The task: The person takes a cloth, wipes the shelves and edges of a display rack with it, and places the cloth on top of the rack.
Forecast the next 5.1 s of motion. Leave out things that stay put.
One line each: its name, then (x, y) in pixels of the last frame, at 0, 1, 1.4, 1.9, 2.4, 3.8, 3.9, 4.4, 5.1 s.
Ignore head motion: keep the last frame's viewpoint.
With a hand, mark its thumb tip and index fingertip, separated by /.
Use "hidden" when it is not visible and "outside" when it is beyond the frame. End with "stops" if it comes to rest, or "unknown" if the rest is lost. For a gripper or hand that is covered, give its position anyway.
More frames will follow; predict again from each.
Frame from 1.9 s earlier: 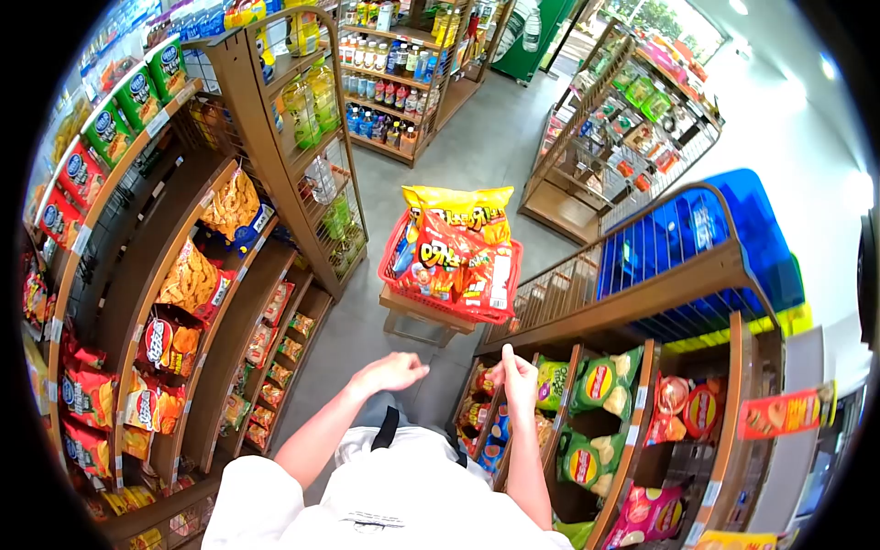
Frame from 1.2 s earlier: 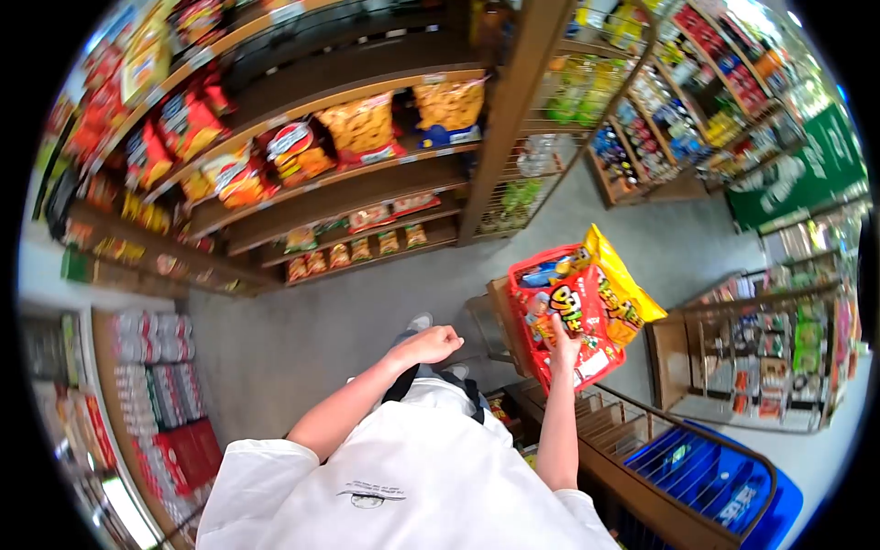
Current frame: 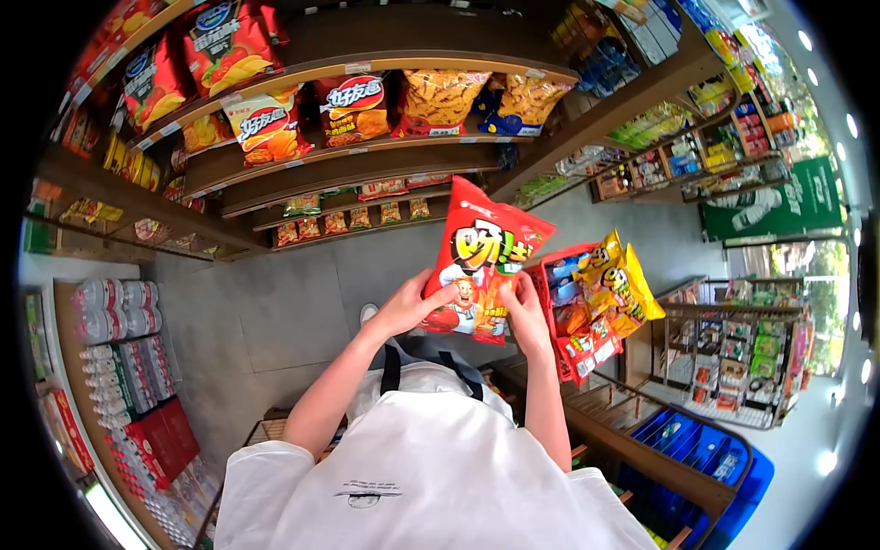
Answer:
dark gray cloth: hidden hidden hidden hidden hidden (116, 250) (136, 248) (276, 227) (350, 283)
red potato snack bag: (481, 261) (609, 298) (596, 307) stops
left hand: (459, 292)/(451, 276) (468, 326)/(461, 334) (473, 338)/(465, 345) (455, 340)/(451, 349) (279, 313)/(287, 305) (105, 311)/(84, 269) (114, 302)/(105, 262) (245, 266)/(174, 233) (352, 315)/(344, 312)
right hand: (496, 284)/(504, 268) (583, 303)/(590, 302) (571, 309)/(581, 311) (543, 316)/(545, 318) (383, 232)/(384, 199) (101, 193)/(108, 191) (131, 180)/(136, 178) (279, 178)/(274, 185) (372, 245)/(375, 257)

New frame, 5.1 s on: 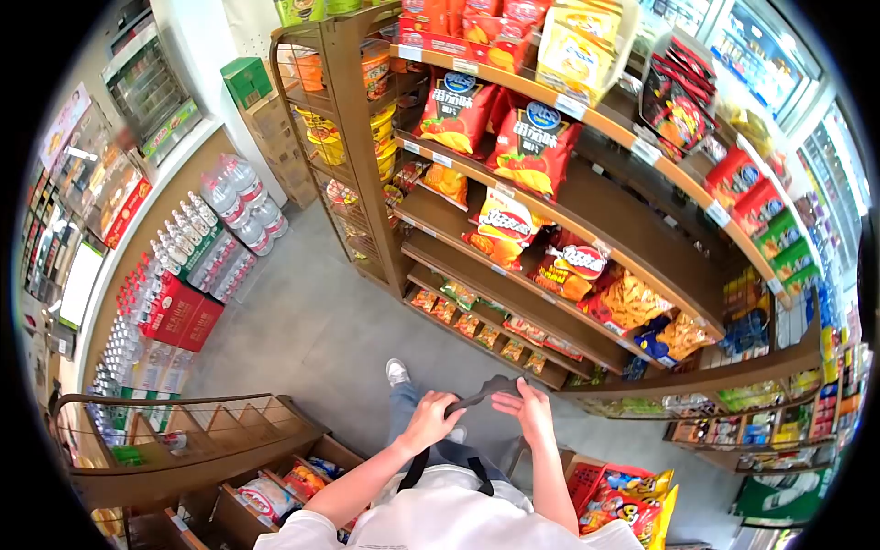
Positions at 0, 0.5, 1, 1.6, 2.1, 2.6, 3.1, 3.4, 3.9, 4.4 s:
dark gray cloth: (487, 390) (446, 322) (472, 282) (477, 276) (482, 277) (463, 249) (468, 250) (488, 267) (443, 225) (476, 263)
left hand: (462, 411)/(458, 404) (423, 330)/(423, 328) (442, 277)/(436, 275) (451, 259)/(451, 258) (441, 275)/(439, 264) (439, 279)/(437, 265) stops
right hand: (521, 377)/(510, 385) (490, 319)/(487, 330) (507, 285)/(505, 284) (473, 266)/(498, 256) (460, 279)/(472, 270) (449, 269)/(441, 248) (472, 267)/(442, 253) (490, 299)/(471, 267) (429, 245)/(426, 227) (486, 291)/(456, 275)

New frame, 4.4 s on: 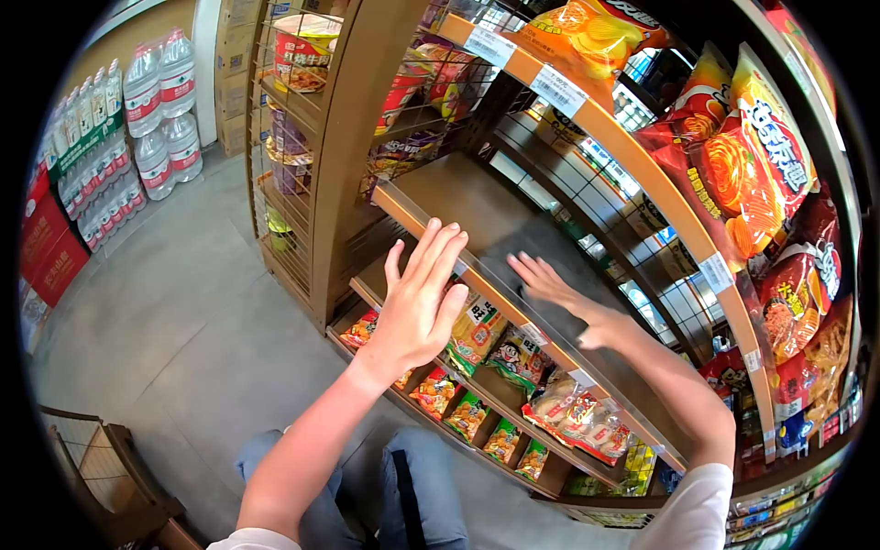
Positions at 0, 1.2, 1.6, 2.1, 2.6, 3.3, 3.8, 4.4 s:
dark gray cloth: (543, 275) (570, 264) (574, 256) (648, 343) (606, 298) (658, 347) (670, 372) (681, 396)
left hand: (461, 286)/(463, 237) (463, 275)/(464, 239) (463, 270)/(463, 235) (458, 270)/(462, 237) (461, 267)/(462, 236) (481, 266)/(479, 229) (568, 349)/(572, 340) (571, 348)/(566, 338)
right hand: (557, 343)/(519, 288) (534, 271)/(526, 236) (515, 242)/(515, 215) (614, 343)/(619, 314) (534, 286)/(539, 250) (578, 326)/(589, 293) unknown

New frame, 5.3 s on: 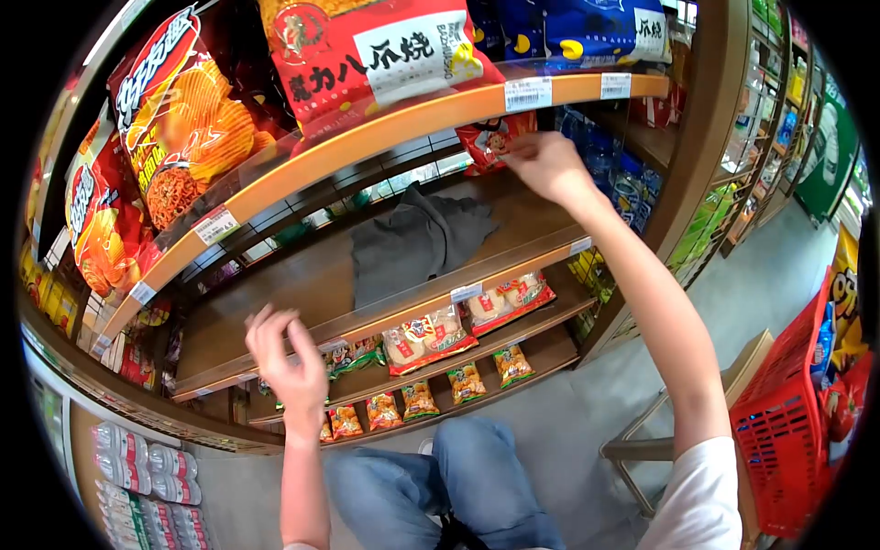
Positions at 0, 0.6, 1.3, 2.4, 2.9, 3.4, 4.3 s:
red potato snack bag: (492, 143) (505, 146) (507, 181) hidden hidden hidden hidden
left hand: (291, 324)/(293, 316) (495, 144)/(468, 116) (474, 122)/(462, 155) unknown
right hand: (507, 157)/(511, 149) (508, 135)/(517, 105) (502, 111)/(533, 121) unknown

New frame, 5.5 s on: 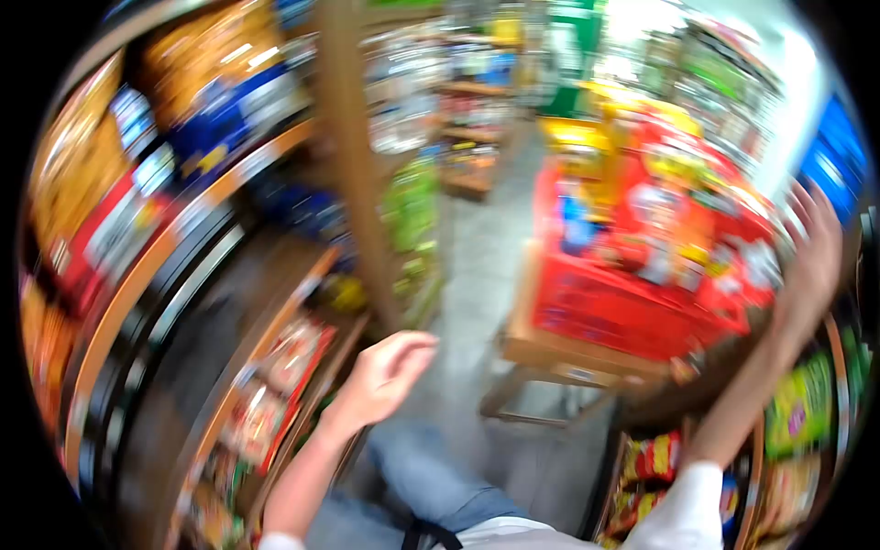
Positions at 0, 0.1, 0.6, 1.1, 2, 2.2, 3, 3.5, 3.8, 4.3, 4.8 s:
dark gray cloth: (199, 357) (199, 357) (197, 353) (248, 291) (273, 260) (220, 317) (226, 321) (283, 236) (259, 264) (233, 299) (222, 326)
left hand: (426, 353)/(432, 345) (402, 367)/(401, 350) (183, 422)/(168, 413) (189, 422)/(179, 414) (190, 423)/(177, 413) (190, 422)/(178, 413) (190, 423)/(178, 413) (190, 423)/(179, 414) (190, 422)/(178, 414) (189, 424)/(173, 414) (181, 474)/(176, 464)
right hand: (812, 217)/(807, 186) (697, 273)/(684, 230) (178, 397)/(165, 366) (229, 316)/(241, 273) (262, 278)/(270, 252) (213, 365)/(206, 345) (216, 362)/(215, 346) (270, 243)/(282, 222) (260, 298)/(279, 289) (233, 310)/(227, 295) (248, 348)/(225, 345)

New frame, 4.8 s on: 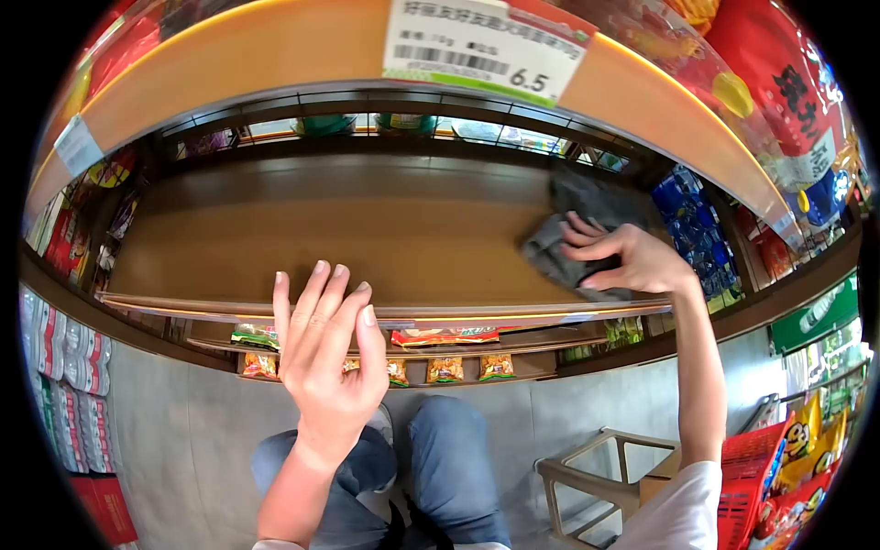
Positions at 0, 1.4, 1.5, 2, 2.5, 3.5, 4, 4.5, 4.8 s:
dark gray cloth: (584, 236) (468, 216) (433, 215) (196, 218) (205, 236) (107, 251) (108, 274) (115, 275) (110, 269)
left hand: (356, 308)/(364, 290) (166, 305)/(139, 276) (162, 309)/(138, 279) (150, 329)/(134, 298) (156, 326)/(135, 297) (145, 348)/(125, 314) (147, 335)/(129, 304) stops
right hand: (587, 290)/(562, 252) (461, 282)/(428, 210) (430, 286)/(391, 216) (183, 285)/(176, 239) (234, 292)/(194, 266) (91, 254)/(111, 242) (108, 294)/(113, 273) (113, 286)/(117, 267) (105, 279)/(114, 264)

